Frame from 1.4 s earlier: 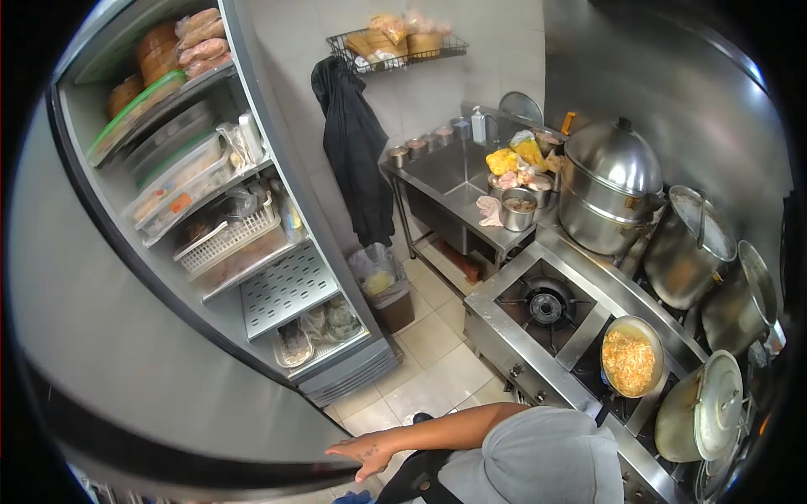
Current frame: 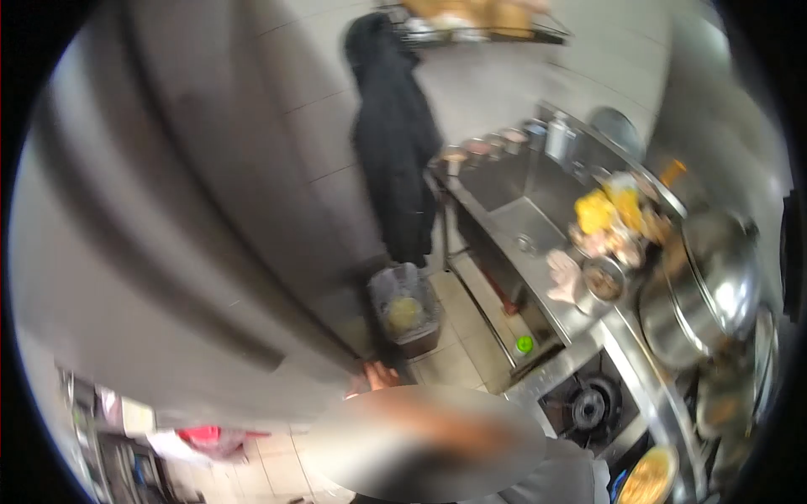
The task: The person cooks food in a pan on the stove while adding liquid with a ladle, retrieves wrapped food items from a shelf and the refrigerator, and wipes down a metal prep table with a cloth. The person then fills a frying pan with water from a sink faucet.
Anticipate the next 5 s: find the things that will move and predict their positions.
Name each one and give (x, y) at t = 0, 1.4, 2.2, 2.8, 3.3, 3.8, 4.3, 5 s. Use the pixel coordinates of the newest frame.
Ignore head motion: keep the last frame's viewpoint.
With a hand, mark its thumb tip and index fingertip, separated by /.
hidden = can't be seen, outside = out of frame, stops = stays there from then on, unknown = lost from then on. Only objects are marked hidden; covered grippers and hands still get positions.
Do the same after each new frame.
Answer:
gray refrigerator door: (177, 258) hidden hidden hidden hidden hidden hidden (292, 265)
light green wiping cloth: hidden (140, 428) (140, 428) outside hidden hidden outside outside
left hand: (307, 503)/(299, 498) outside outside outside outside outside outside outside
right hand: (350, 395)/(366, 362) (191, 488)/(186, 478) outside unknown

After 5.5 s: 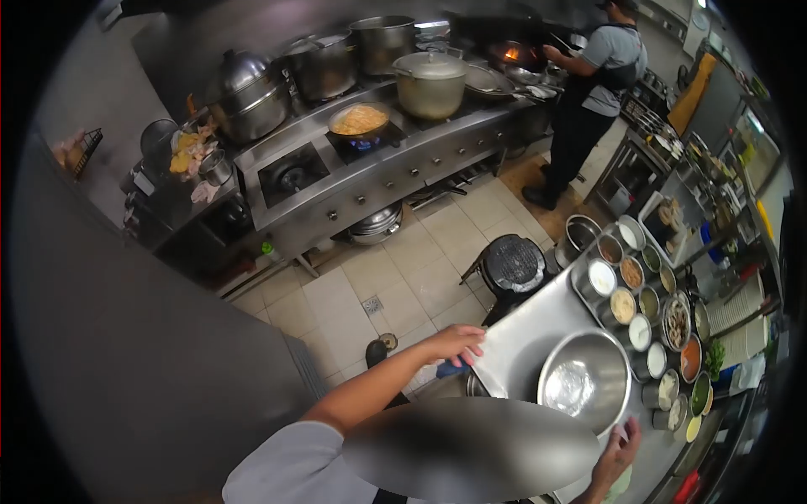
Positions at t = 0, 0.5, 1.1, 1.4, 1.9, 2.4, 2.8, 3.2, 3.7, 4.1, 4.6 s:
silver frying pan with black handle: hidden hidden hidden hidden hidden (442, 190) (463, 186) (495, 194) (333, 52) (170, 125) (125, 177)
left hand: (481, 332)/(481, 331) (328, 233)/(331, 240) (419, 187)/(420, 198) (463, 189)/(465, 196) unknown
right hand: (617, 428)/(629, 417) (394, 286)/(407, 284) (456, 280)/(457, 285) (490, 294)/(488, 299) unknown

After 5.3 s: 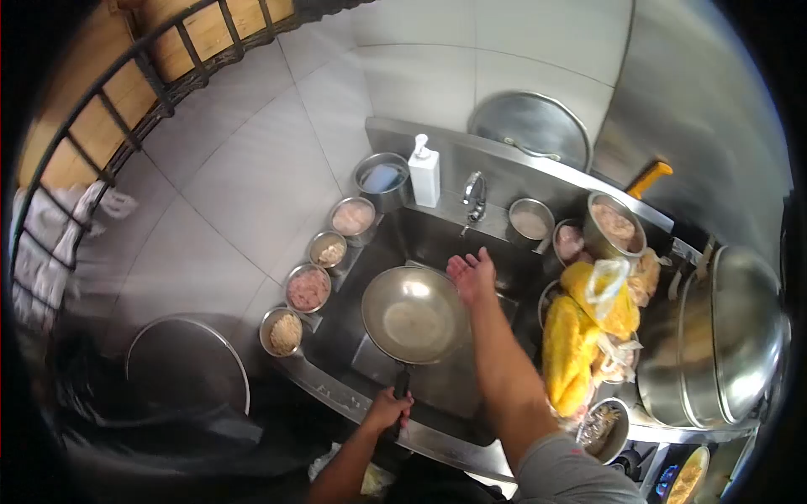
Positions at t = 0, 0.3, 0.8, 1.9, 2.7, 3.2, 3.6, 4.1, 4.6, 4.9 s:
silver frying pan with black handle: (414, 315) (418, 295) (424, 295) (439, 304) (404, 278) (430, 304) (434, 305) (449, 313) stops
left hand: (411, 396)/(408, 395) (411, 380)/(407, 377) (412, 377)/(409, 374) (415, 393)/(412, 387) (391, 378)/(384, 371) (418, 396)/(413, 389) (421, 392)/(418, 385) (432, 386)/(430, 381) (431, 390)/(421, 395) (432, 392)/(427, 392)
right hand: (481, 246)/(467, 252) (506, 222)/(493, 222) (497, 228)/(494, 225) (445, 308)/(453, 303) (445, 373)/(451, 370) (462, 397)/(465, 397) (474, 437)/(474, 429) (502, 474)/(503, 465) (505, 480)/(508, 471) (497, 479)/(500, 470)

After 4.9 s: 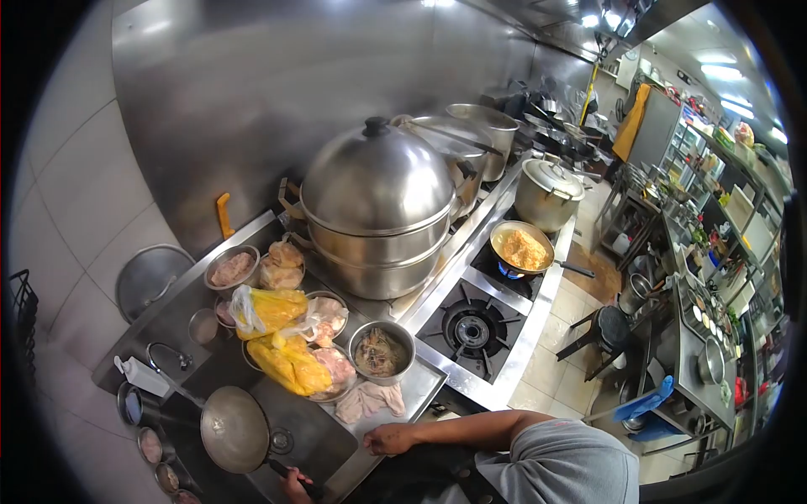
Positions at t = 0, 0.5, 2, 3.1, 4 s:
silver frying pan with black handle: (235, 430) (236, 428) (231, 433) (221, 428) (213, 430)
left hand: (295, 468)/(294, 471) (296, 464)/(294, 464) (292, 464)/(289, 465) (285, 472)/(282, 474) (278, 478)/(273, 477)
right hand: (373, 450)/(371, 445) (370, 453)/(364, 448) (364, 453)/(359, 446) (274, 436)/(271, 428) (195, 368)/(187, 357)

